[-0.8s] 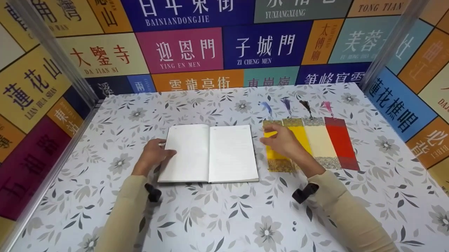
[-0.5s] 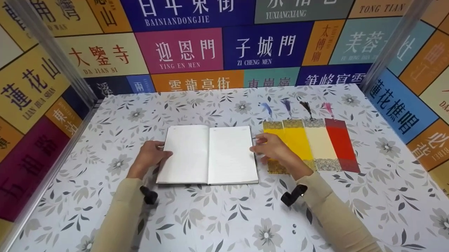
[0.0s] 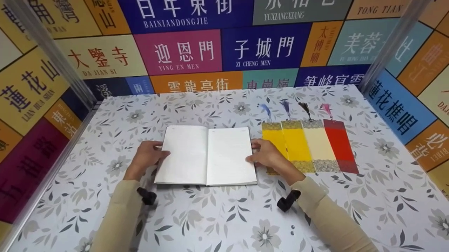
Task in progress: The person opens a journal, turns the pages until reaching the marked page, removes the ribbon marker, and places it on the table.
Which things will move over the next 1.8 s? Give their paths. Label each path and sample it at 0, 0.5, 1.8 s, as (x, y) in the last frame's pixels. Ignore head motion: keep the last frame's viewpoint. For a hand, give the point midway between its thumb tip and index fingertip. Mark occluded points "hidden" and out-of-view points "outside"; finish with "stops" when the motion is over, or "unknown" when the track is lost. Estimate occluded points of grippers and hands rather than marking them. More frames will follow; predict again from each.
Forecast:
black-covered journal with white pages: (207, 155) (208, 153) (231, 153)
left hand: (170, 145) (172, 134) (231, 150)

